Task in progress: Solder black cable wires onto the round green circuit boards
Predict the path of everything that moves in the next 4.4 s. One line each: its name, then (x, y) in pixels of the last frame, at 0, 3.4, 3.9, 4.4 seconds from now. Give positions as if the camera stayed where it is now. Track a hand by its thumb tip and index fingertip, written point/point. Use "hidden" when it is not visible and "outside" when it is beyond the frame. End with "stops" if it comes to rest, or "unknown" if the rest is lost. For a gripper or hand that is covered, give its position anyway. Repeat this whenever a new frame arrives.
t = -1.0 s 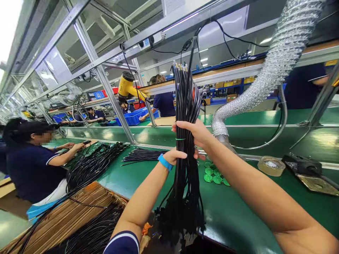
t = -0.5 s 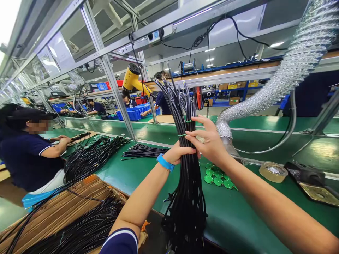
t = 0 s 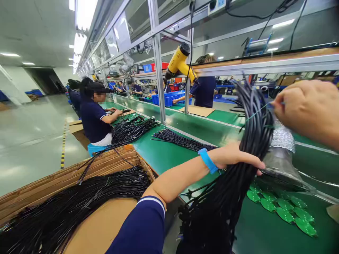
bundle of black cables: (236, 180) (192, 152) (189, 150) (189, 148)
left hand: (272, 168)/(262, 163) (172, 147)/(171, 148) (182, 139)/(181, 134) unknown
right hand: (269, 104)/(273, 104) (210, 145)/(212, 142) (263, 151)/(254, 148) unknown

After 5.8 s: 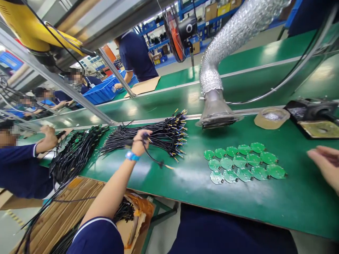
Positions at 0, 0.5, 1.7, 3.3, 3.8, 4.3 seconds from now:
soldering iron: (328, 113) outside (287, 203) (263, 203) (261, 199) (260, 194)
left hand: (148, 133)/(149, 132) (188, 153)/(191, 141) (212, 173)/(212, 176) (215, 181)/(215, 181) stops

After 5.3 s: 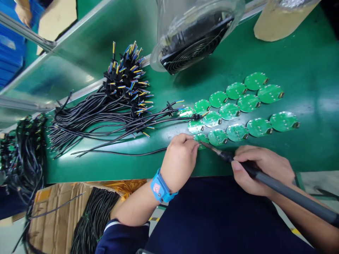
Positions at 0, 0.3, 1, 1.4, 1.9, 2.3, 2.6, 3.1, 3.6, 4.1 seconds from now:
soldering iron: (267, 177) (265, 177) (313, 174) (317, 179) (308, 194) (309, 196) (303, 196) (307, 194) (302, 194) (294, 192)
black cable: (137, 129) (137, 129) (137, 132) (139, 130) (145, 134) (146, 135) (145, 135) (145, 136) (145, 138) (144, 139)
left hand: (196, 145)/(200, 146) (197, 145)/(198, 147) (207, 116)/(201, 114) (209, 140)/(208, 136) (210, 148)/(217, 140) (212, 147)/(217, 144) (215, 148)/(216, 146) (214, 151)/(217, 148) (214, 146)/(214, 148) (214, 144)/(214, 145)

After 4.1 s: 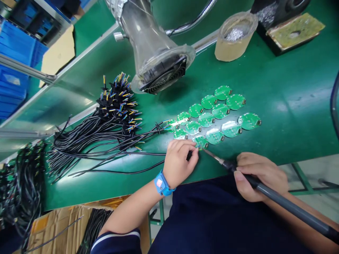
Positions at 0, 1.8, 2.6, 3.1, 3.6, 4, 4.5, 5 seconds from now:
soldering iron: (261, 186) hidden (259, 185) (259, 184) (259, 183) (257, 178) (249, 182) (267, 169)
black cable: (136, 153) (136, 152) (137, 153) (136, 152) (137, 152) (137, 152) (137, 153) (139, 146)
left hand: (197, 150)/(197, 152) (197, 150)/(197, 152) (197, 150)/(197, 152) (197, 150)/(197, 153) (196, 149)/(197, 151) (197, 148)/(197, 152) (196, 147)/(196, 153) (195, 145)/(193, 145)

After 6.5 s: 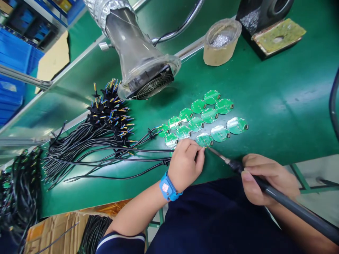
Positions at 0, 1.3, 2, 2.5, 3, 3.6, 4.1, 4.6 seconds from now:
soldering iron: (265, 187) (271, 184) (271, 182) (271, 182) (275, 181) (260, 185) (264, 178) (266, 177)
right hand: (240, 173)/(248, 173) (249, 171)/(257, 174) unknown

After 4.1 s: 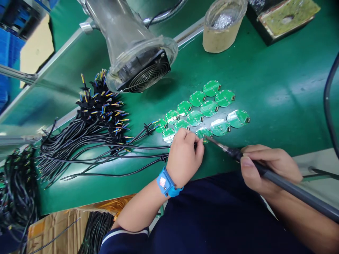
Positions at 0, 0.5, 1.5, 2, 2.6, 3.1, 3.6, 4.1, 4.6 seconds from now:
soldering iron: (266, 173) (269, 172) (302, 168) (302, 172) (293, 173) (298, 171) (287, 171) (303, 168) (296, 168)
black cable: hidden hidden (107, 149) (133, 149) (134, 148) stops
left hand: (201, 141)/(201, 144) (199, 139)/(199, 145) (175, 122)/(177, 126) (222, 135)/(221, 141) (221, 135)/(221, 140) (221, 135)/(220, 139) (218, 132)/(219, 138) stops
right hand: (238, 160)/(242, 160) (242, 158)/(247, 159) (280, 156)/(288, 160) (269, 157)/(279, 158) (263, 158)/(273, 158) (266, 154)/(273, 156) (259, 155)/(266, 155) (274, 155)/(285, 158) unknown

